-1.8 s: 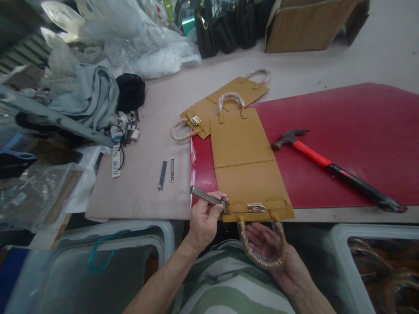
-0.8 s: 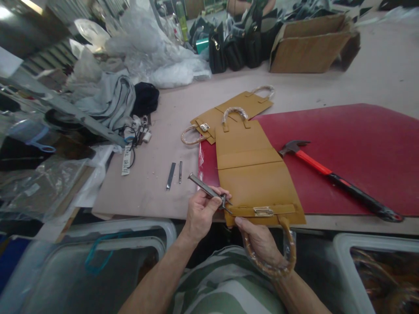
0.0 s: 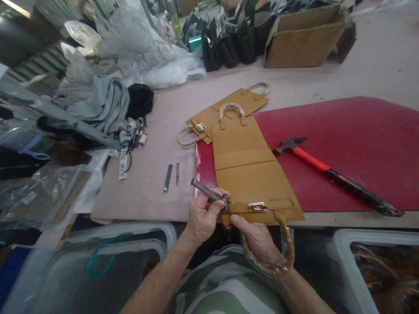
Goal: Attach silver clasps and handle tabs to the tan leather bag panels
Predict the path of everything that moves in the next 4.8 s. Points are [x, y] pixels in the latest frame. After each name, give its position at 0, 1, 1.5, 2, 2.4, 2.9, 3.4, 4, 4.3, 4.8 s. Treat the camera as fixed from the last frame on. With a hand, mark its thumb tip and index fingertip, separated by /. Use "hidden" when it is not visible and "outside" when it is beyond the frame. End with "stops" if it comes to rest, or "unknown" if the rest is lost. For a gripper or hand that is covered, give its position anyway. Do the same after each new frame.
claw hammer with red and black handle: [323, 167] [323, 167] [323, 167] [323, 167] [327, 170] [318, 180] [320, 210] [305, 228] [334, 190] [337, 196]
two-pronged metal punch: [209, 191] [216, 186] [223, 187] [226, 195] [226, 199] [233, 194] [234, 193] [233, 196] [234, 195] [234, 209]
left hand: [224, 199]/[223, 196] [224, 194]/[227, 190] [227, 196]/[233, 191] [231, 203]/[235, 199] [233, 203]/[237, 200] [234, 202]/[238, 201] [234, 202]/[238, 201] [234, 201]/[236, 202] [234, 202]/[238, 200] [234, 206]/[240, 204]
right hand: [231, 214]/[229, 222] [234, 210]/[229, 221] [238, 210]/[232, 219] unknown

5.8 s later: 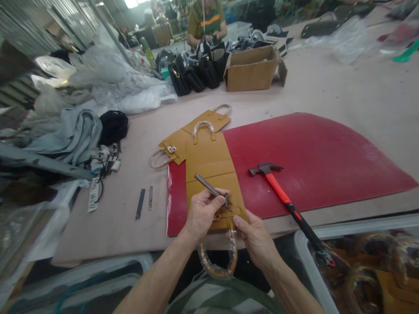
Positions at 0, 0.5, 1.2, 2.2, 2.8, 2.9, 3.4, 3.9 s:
tan leather bag panel with handles: [212, 176] [208, 177] [208, 177] [207, 184] [205, 184] [204, 186] [205, 190] [205, 190]
two-pronged metal punch: [211, 189] [206, 189] [208, 191] [213, 197] [227, 206] stops
left hand: [226, 196]/[226, 193] [218, 196]/[219, 194] [220, 198]/[221, 198] [223, 207]/[225, 203] [229, 215]/[234, 213] stops
right hand: [232, 214]/[228, 211] [228, 218]/[223, 216] [227, 218]/[222, 215] [227, 226]/[225, 225] [226, 226]/[228, 230] [227, 226]/[228, 231] [238, 235]/[238, 239] [264, 228]/[259, 227]

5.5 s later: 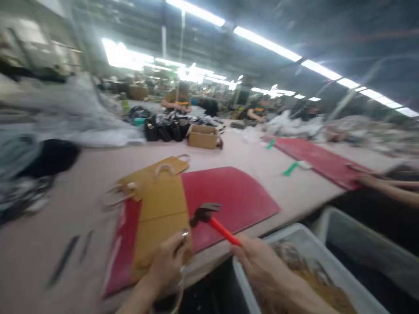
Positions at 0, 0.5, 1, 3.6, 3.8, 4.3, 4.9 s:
claw hammer with red and black handle: [232, 240] [227, 232] [223, 226] stops
two-pronged metal punch: hidden hidden [155, 219] hidden hidden hidden [46, 258]

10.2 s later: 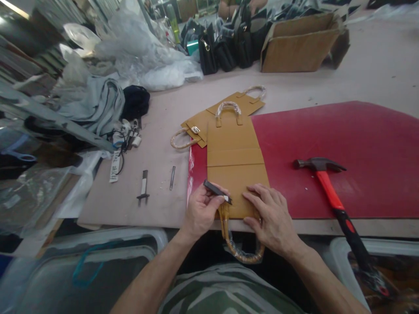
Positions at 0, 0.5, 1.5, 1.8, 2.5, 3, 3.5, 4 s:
tan leather bag panel with handles: [236, 165] [236, 165] [236, 165] [236, 165] [236, 165] [237, 170] [238, 171] [239, 173]
flat dark metal punch: [217, 191] [225, 199] [225, 201] [227, 201] [225, 198] [222, 204] [219, 200] [218, 202]
left hand: [224, 196]/[220, 190] [228, 203]/[229, 197] [228, 204]/[230, 199] [229, 203]/[233, 201] [228, 201]/[231, 199] [226, 207]/[228, 203] [226, 201]/[222, 198] [226, 203]/[220, 200]
right hand: [247, 214]/[244, 196] [248, 215]/[244, 196] [248, 214]/[245, 196] [248, 214]/[245, 196] [250, 216]/[245, 198] [270, 233]/[272, 231] [239, 230]/[239, 236] [240, 223]/[237, 243]

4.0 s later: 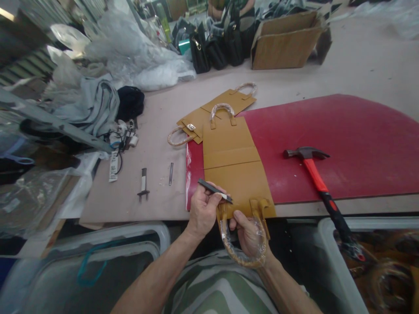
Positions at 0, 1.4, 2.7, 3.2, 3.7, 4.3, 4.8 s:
claw hammer with red and black handle: [322, 188] [322, 188] [321, 188] [359, 194] [334, 191] [315, 189] [320, 192]
flat dark metal punch: [215, 190] [222, 193] [229, 196] [232, 193] [229, 197] [230, 195] [229, 199]
left hand: [223, 191]/[217, 190] [225, 197]/[228, 195] [230, 200]/[233, 197] stops

